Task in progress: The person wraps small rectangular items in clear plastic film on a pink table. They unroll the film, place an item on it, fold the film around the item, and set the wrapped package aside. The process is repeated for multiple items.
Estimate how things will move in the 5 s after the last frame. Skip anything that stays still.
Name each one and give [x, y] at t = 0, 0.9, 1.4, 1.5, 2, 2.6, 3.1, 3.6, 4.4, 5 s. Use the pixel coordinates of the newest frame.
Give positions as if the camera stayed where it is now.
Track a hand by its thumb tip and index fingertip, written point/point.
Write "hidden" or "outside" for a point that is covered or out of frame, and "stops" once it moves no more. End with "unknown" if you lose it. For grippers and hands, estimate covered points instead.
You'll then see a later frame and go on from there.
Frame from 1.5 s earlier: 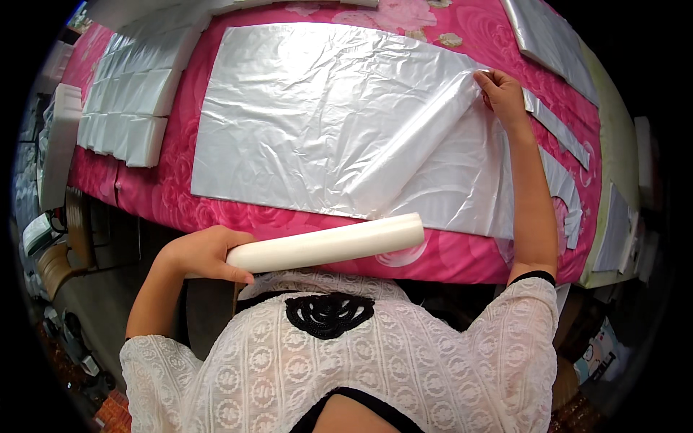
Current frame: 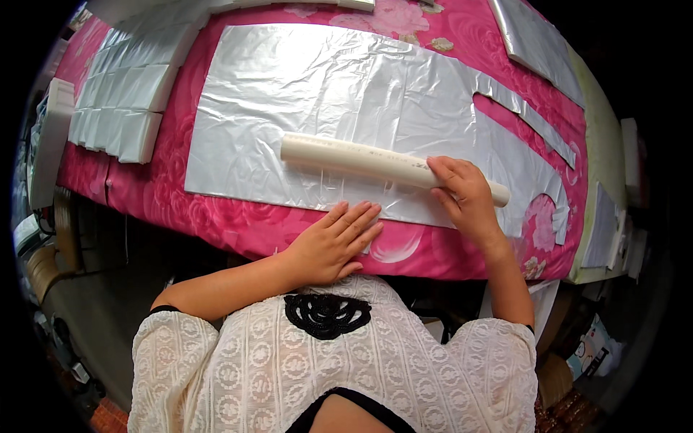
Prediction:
white plastic pipe: [395, 167] [387, 66] stops
thin translucent plastic apron: [374, 146] [369, 163] [368, 171] [369, 171] [375, 131] [378, 132] [368, 176] [364, 146] [371, 146] [362, 135]
left hand: [362, 267]/[380, 225] [350, 255]/[351, 246] [340, 198]/[365, 171] [344, 189]/[361, 158] [367, 197]/[368, 148] [353, 168]/[356, 163] [341, 227]/[367, 181] [352, 164]/[345, 128] [386, 184]/[368, 119] [336, 205]/[339, 172]
right hand: [436, 190]/[431, 158] [388, 207]/[361, 187] [383, 190]/[375, 173] [387, 178]/[382, 167] [383, 156]/[395, 147] [402, 152]/[385, 129] [385, 196]/[373, 186] [381, 152]/[383, 162] [378, 147]/[386, 167] [347, 147]/[356, 110]

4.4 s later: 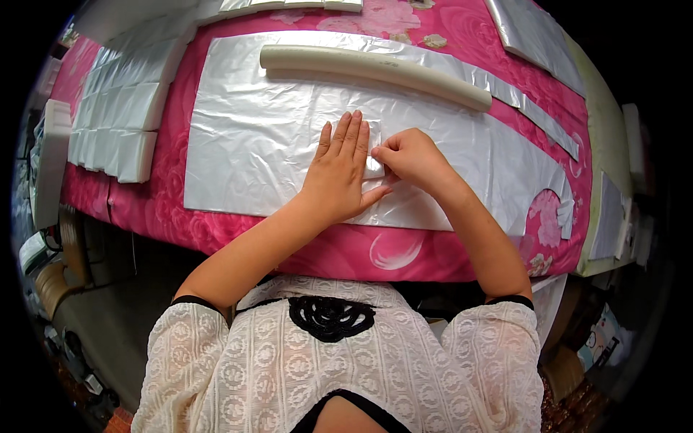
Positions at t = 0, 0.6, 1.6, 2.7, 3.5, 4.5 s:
white plastic pipe: [379, 67] [379, 67] [379, 67] [390, 88] [432, 167] [438, 172]
thin translucent plastic apron: [368, 152] [357, 141] [364, 18] [381, 1] stops
thin translucent plastic apron: [314, 124] [314, 124] [314, 124] [314, 124] [368, 132] [369, 132]
left hand: [386, 188]/[363, 124] [336, 213]/[336, 180] [258, 257]/[257, 234] [302, 241]/[314, 216] [440, 237]/[450, 192] [348, 160]/[350, 160]
right hand: [376, 152]/[385, 170] [344, 154]/[350, 115] [380, 37]/[380, 35] [434, 129]/[442, 100] [548, 178]/[555, 168] [417, 255]/[439, 242]

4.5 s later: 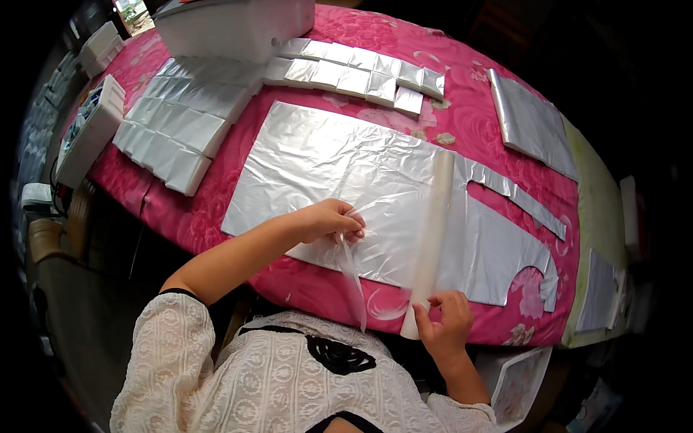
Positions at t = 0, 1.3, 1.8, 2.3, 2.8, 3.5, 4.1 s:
thin translucent plastic apron: [384, 206] [419, 206] [428, 197] [382, 189] [379, 196] [373, 202] [369, 204]
left hand: [363, 227]/[365, 228] [417, 256]/[431, 220] [419, 258]/[432, 222] [372, 181]/[356, 145] [341, 194]/[341, 160] [327, 242]/[350, 197] [308, 255]/[336, 214]
right hand: [407, 310]/[427, 301] [458, 192]/[445, 198] [557, 144]/[552, 128] [349, 224]/[353, 150] [540, 178]/[532, 154] [530, 247]/[534, 268] [458, 279]/[470, 243]

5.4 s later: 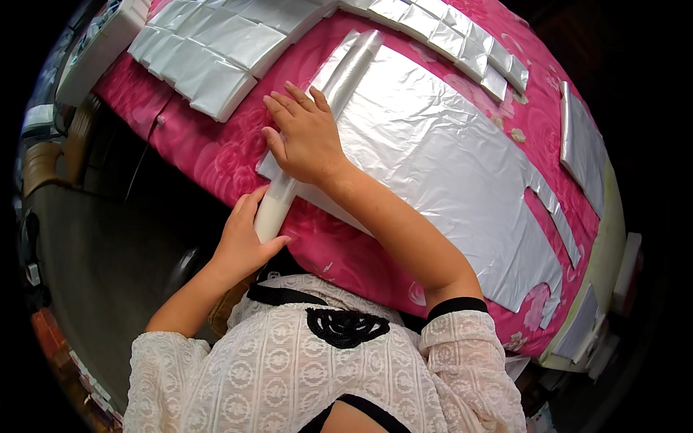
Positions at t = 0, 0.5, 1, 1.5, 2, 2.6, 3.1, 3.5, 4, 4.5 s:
white plastic pipe: [310, 132] [365, 153] [402, 189] [395, 177] [359, 228] [348, 249] [408, 246] [428, 213] [430, 218] [472, 224]
thin translucent plastic apron: [330, 100] [383, 130] [430, 156] [415, 155] [393, 206] [444, 190] [438, 197] [443, 192] [435, 190] [431, 208]
left hand: [284, 238]/[266, 187] [315, 258]/[335, 226] [373, 274]/[380, 252] [362, 224]/[359, 224] [319, 277]/[321, 275] [291, 279]/[292, 287] [338, 245]/[344, 213] [380, 275]/[417, 244] [378, 297]/[413, 254] [381, 302]/[414, 264]
right hand: [268, 132]/[272, 99] [380, 97]/[383, 85] [423, 151]/[407, 130] [388, 162]/[393, 152] [466, 156]/[459, 158] [515, 170]/[511, 173] [505, 159]/[501, 160] [486, 144]/[482, 144] [434, 238]/[443, 206] [478, 250]/[488, 222]

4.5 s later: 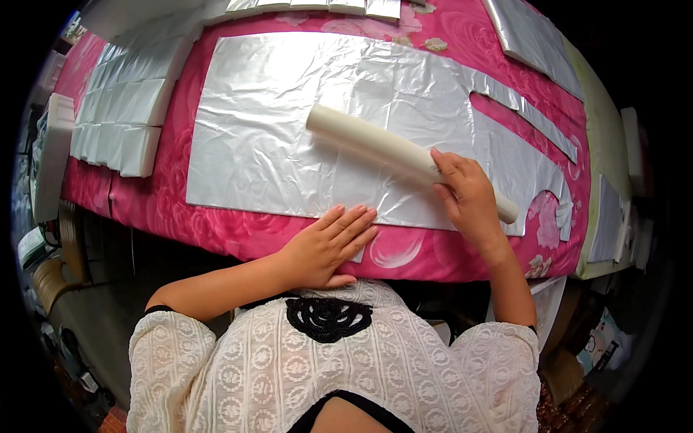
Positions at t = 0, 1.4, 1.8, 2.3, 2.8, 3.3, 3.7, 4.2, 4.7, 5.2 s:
white plastic pipe: [417, 160] [378, 69] stops
thin translucent plastic apron: [368, 162] [357, 182] [359, 133] [360, 133] [368, 150] [363, 152] [361, 141] [361, 144] [284, 226] [290, 129]
left hand: [356, 279]/[373, 227] [332, 222]/[352, 189] [351, 183]/[342, 134] [350, 194]/[359, 157] [343, 198]/[351, 183] [341, 180]/[340, 140] [356, 167]/[343, 109] [379, 190]/[353, 119] [267, 274]/[278, 275] [252, 244]/[247, 222]
right hand: [440, 185]/[434, 150] [372, 201]/[359, 185] [375, 157]/[378, 168] [374, 163]/[368, 130] [387, 168]/[369, 154] [381, 168]/[379, 170] [375, 147]/[384, 167] [379, 171]/[397, 155] [268, 247]/[261, 196] [321, 122]/[323, 117]

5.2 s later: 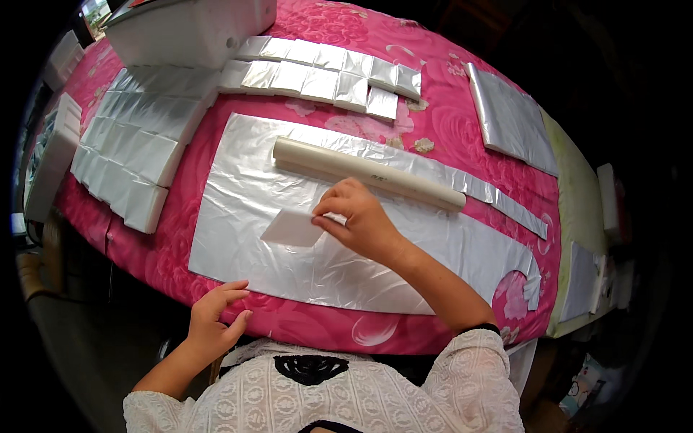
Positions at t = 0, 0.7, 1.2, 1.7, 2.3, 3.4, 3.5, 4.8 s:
white plastic pipe: [371, 174] [371, 174] [378, 176] [392, 260] [410, 270] [421, 260] stops
thin translucent plastic apron: [295, 226] [383, 104] [389, 104] stops
thin translucent plastic apron: [352, 254] [352, 254] [352, 254] [352, 254] [447, 260] [428, 249] [443, 258] [460, 292]
left hand: [249, 315]/[247, 296] [262, 310]/[266, 291] [277, 317]/[287, 297] [384, 286]/[395, 236] [406, 300]/[421, 262] [433, 290]/[447, 255] [439, 288]/[449, 251] [339, 262]/[348, 252]
right hand: [320, 219]/[322, 215] [373, 110]/[382, 93] [401, 192]/[407, 163] [430, 282]/[439, 253] [521, 256]/[525, 255] [542, 211]/[540, 214] [535, 212]/[533, 214] [453, 264]/[461, 262]

